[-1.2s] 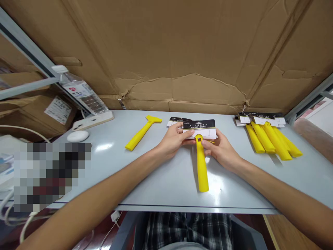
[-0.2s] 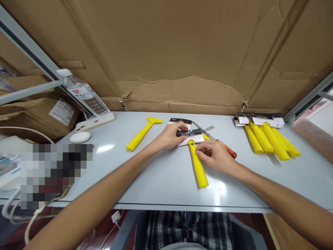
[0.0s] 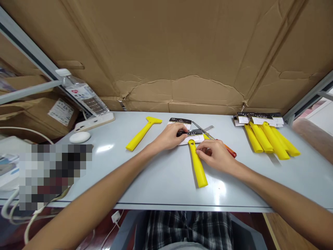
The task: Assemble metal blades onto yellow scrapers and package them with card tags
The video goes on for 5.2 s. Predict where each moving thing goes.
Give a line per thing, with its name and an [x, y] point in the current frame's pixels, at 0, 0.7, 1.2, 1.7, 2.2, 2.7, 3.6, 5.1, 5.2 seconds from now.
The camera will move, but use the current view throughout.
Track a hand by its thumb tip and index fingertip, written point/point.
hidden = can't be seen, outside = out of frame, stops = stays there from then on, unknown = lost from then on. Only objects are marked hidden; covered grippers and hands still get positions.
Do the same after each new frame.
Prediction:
yellow scraper with card tag: [195, 156] [195, 156] [195, 156] [195, 156] [195, 156] [195, 156] [198, 159] [235, 135] [235, 136]
left hand: [186, 135]/[187, 134] [176, 130]/[179, 124] [175, 132]/[176, 123] [173, 163]/[172, 149] [172, 164]/[171, 149] [172, 164]/[171, 149] [173, 164]/[176, 149] stops
right hand: [198, 152]/[196, 154] [200, 150]/[201, 154] [204, 154]/[198, 154] [203, 164]/[202, 147] [203, 165]/[202, 146] [200, 152]/[200, 149] [196, 158]/[194, 152] [230, 133]/[228, 125] [230, 133]/[229, 126]

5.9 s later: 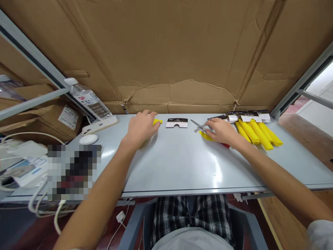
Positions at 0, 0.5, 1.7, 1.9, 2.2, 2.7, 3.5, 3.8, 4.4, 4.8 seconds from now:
yellow scraper handle: [148, 132] [156, 141] [163, 144] [164, 143] [168, 148] [169, 154] [169, 154] [169, 154] [169, 151] [172, 143]
metal blade: [199, 128] [196, 127] [192, 131] stops
red-handled screwdriver: [213, 136] [205, 134] [210, 138] [210, 139] [214, 137] [209, 137] stops
left hand: [158, 124]/[156, 118] [164, 132]/[164, 121] [178, 139]/[185, 131] [178, 136]/[184, 134] [181, 141]/[181, 124] [169, 115]/[171, 120] [168, 119]/[173, 121] [178, 129]/[178, 131] [181, 143]/[180, 129] [184, 133]/[182, 131]
right hand: [207, 130]/[208, 127] [204, 135]/[202, 132] [206, 133]/[201, 123] [206, 135]/[199, 127] [208, 132]/[204, 128] [209, 123]/[204, 121] [209, 126]/[204, 125] [202, 139]/[198, 137] [208, 138]/[202, 135] [211, 138]/[202, 137]

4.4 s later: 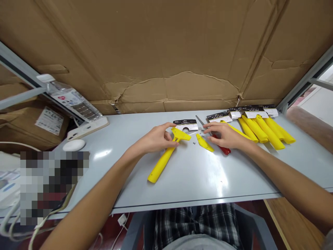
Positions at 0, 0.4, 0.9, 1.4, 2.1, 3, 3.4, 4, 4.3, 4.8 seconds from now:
yellow scraper handle: [166, 155] [170, 146] [172, 146] [173, 147] [174, 148] [174, 148] [173, 147] [173, 148] [174, 153] [173, 157]
metal blade: [192, 133] [192, 133] [192, 133] [192, 133] [197, 129] [200, 128] [205, 117] [204, 119] [198, 127] [197, 127]
left hand: [180, 145]/[178, 128] [183, 134]/[181, 130] [180, 126]/[179, 132] [183, 128]/[182, 134] [186, 130]/[183, 135] [185, 129]/[182, 134] [184, 128]/[180, 134] [184, 128]/[181, 134] [189, 133]/[185, 138] [188, 133]/[187, 142]
right hand: [210, 138]/[203, 135] [214, 138]/[203, 136] [209, 137]/[201, 136] [202, 129]/[197, 128] [201, 135]/[197, 131] [204, 127]/[202, 128] [211, 119]/[213, 121] [209, 122]/[212, 124] [205, 127]/[205, 128] [203, 134]/[203, 129]

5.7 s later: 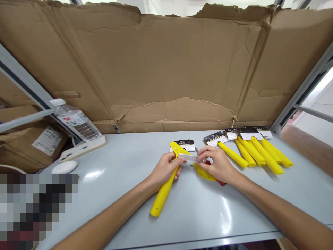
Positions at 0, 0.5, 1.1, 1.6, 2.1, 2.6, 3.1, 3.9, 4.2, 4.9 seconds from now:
yellow scraper handle: [169, 179] [168, 182] [168, 187] [170, 192] [169, 194] [168, 197] [168, 193] stops
metal blade: [189, 158] [192, 153] [201, 159] [196, 164] [195, 165] [194, 166] [186, 158] [185, 157] [186, 156] [185, 159]
left hand: [187, 156]/[183, 162] [188, 154]/[183, 167] [194, 162]/[187, 173] [197, 167]/[191, 176] [198, 168]/[190, 181] [196, 167]/[188, 183] [187, 160]/[184, 175] [190, 158]/[186, 173] stops
right hand: [199, 163]/[197, 163] [199, 159]/[198, 151] [202, 157]/[203, 144] [195, 162]/[195, 154] [193, 163]/[193, 157] [192, 164]/[191, 159] [194, 167]/[192, 167] [194, 167]/[197, 169] [194, 163]/[198, 168] [192, 170]/[199, 173]

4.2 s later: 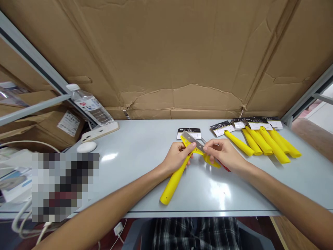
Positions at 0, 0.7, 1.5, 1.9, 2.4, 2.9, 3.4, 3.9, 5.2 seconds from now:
red-handled screwdriver: [219, 160] [219, 160] [219, 160] hidden hidden hidden hidden [219, 156] [218, 144]
right hand: [202, 148]/[205, 153] [200, 154]/[205, 157] [200, 152]/[202, 154] [201, 154]/[200, 150] [201, 154]/[202, 153] [200, 153]/[201, 153] [199, 153]/[198, 156] [208, 144]/[207, 145] [210, 144]/[208, 144]

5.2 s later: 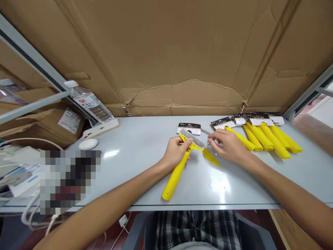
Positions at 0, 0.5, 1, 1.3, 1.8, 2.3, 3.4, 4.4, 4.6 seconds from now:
right hand: [210, 140]/[209, 140] [204, 144]/[198, 146] [200, 145]/[203, 150] [200, 145]/[202, 146] [202, 143]/[201, 146] [199, 146]/[201, 147] [201, 148]/[199, 143] stops

